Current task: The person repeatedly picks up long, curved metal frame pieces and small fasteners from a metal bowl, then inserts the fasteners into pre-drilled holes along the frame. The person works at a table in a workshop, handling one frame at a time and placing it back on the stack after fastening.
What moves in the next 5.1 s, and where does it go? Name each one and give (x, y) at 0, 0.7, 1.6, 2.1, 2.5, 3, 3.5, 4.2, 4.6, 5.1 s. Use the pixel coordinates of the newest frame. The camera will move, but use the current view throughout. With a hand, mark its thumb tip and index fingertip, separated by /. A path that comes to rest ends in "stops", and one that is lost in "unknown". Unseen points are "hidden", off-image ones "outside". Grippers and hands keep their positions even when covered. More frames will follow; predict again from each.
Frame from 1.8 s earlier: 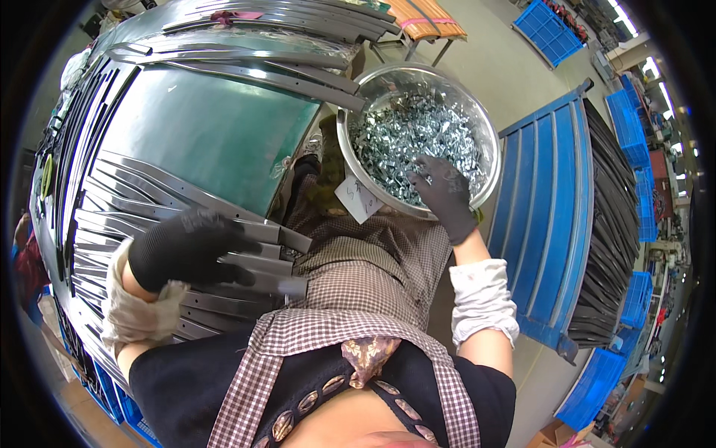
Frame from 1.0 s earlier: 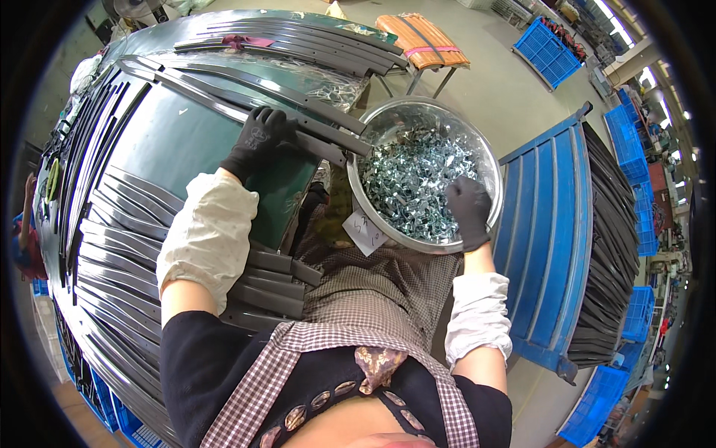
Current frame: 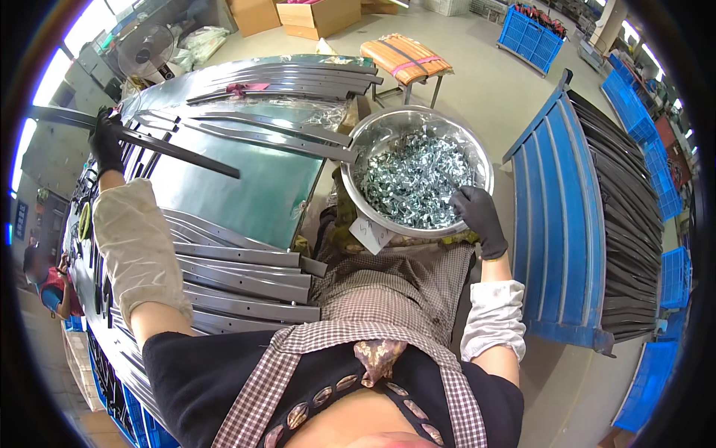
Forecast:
long curved dark metal frame piece: (140, 140) (279, 205) (289, 214) (288, 204) (283, 206) (284, 206) (278, 206) (273, 202) (244, 203) (235, 226)
thin metal insertion tool: hidden (401, 243) (384, 271) (389, 261) (387, 252) (388, 251) (388, 250) hidden hidden hidden
left hand: (107, 114)/(112, 109) (252, 180)/(247, 168) (346, 274)/(363, 265) (343, 247)/(356, 226) (345, 248)/(356, 227) (342, 240)/(353, 222) (341, 242)/(352, 221) (337, 235)/(347, 215) (281, 218)/(284, 207) (296, 162)/(298, 145)
right hand: (453, 197)/(454, 205) (395, 254)/(390, 257) (363, 291)/(364, 271) (383, 270)/(392, 246) (380, 255)/(380, 237) (402, 257)/(405, 255) (394, 260)/(399, 261) (404, 251)/(413, 250) (411, 217)/(414, 206) (414, 219)/(417, 211)

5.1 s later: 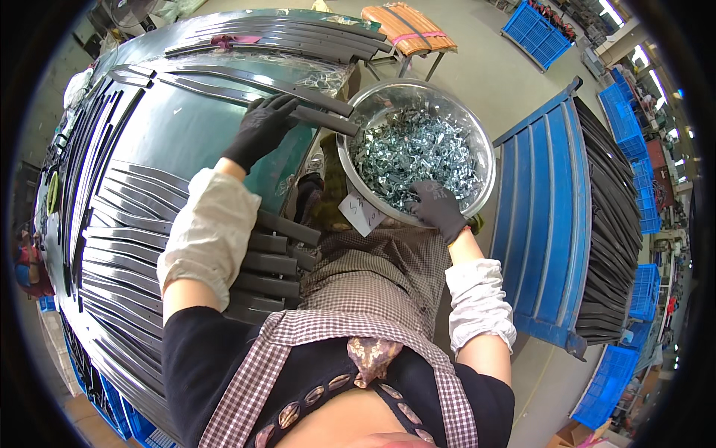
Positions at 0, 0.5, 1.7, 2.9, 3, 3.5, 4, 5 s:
long curved dark metal frame piece: (253, 103) (258, 140) (270, 170) (258, 175) (257, 176) (258, 175) (254, 173) (217, 179)
thin metal insertion tool: hidden (430, 174) (383, 221) (379, 224) (378, 224) (376, 231) (386, 232) hidden
left hand: (290, 125)/(295, 105) (312, 165)/(312, 150) (347, 248)/(364, 236) (334, 221)/(343, 202) (334, 219)/(343, 202) (334, 218)/(344, 200) (330, 213)/(340, 196) (315, 106)/(318, 85)
right hand: (411, 201)/(415, 192) (424, 196)/(431, 196) (367, 243)/(368, 226) (371, 227)/(375, 215) (375, 227)/(378, 216) (385, 241)/(387, 238) (392, 239)/(397, 233) (421, 184)/(424, 181)

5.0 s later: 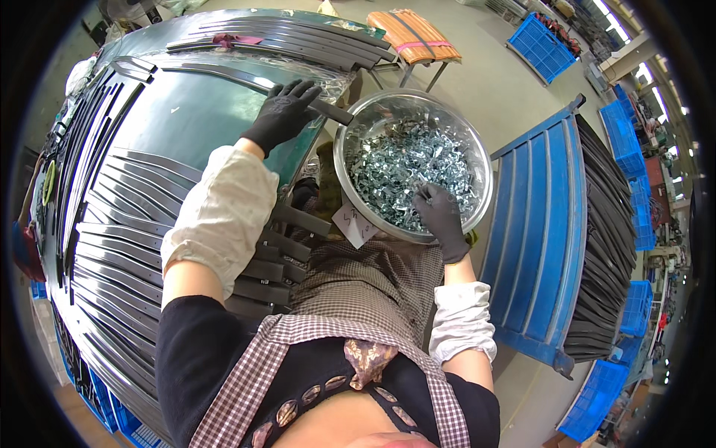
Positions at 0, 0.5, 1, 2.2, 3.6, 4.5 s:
long curved dark metal frame piece: (257, 83) (258, 136) (248, 182) (243, 181) (240, 180) (184, 201)
thin metal insertion tool: hidden hidden (413, 225) (365, 232) hidden hidden
small silver fastener: hidden hidden (383, 253) (355, 230) hidden hidden
left hand: (313, 113)/(318, 91) (320, 176)/(325, 158) (320, 222)/(326, 195) (315, 222)/(328, 199) (317, 216)/(326, 203) (327, 225)/(332, 210)
right hand: (416, 197)/(419, 195) (442, 186)/(444, 189) (394, 234)/(388, 233) (362, 245)/(366, 225) (357, 238)/(361, 236) (390, 253)/(399, 229)

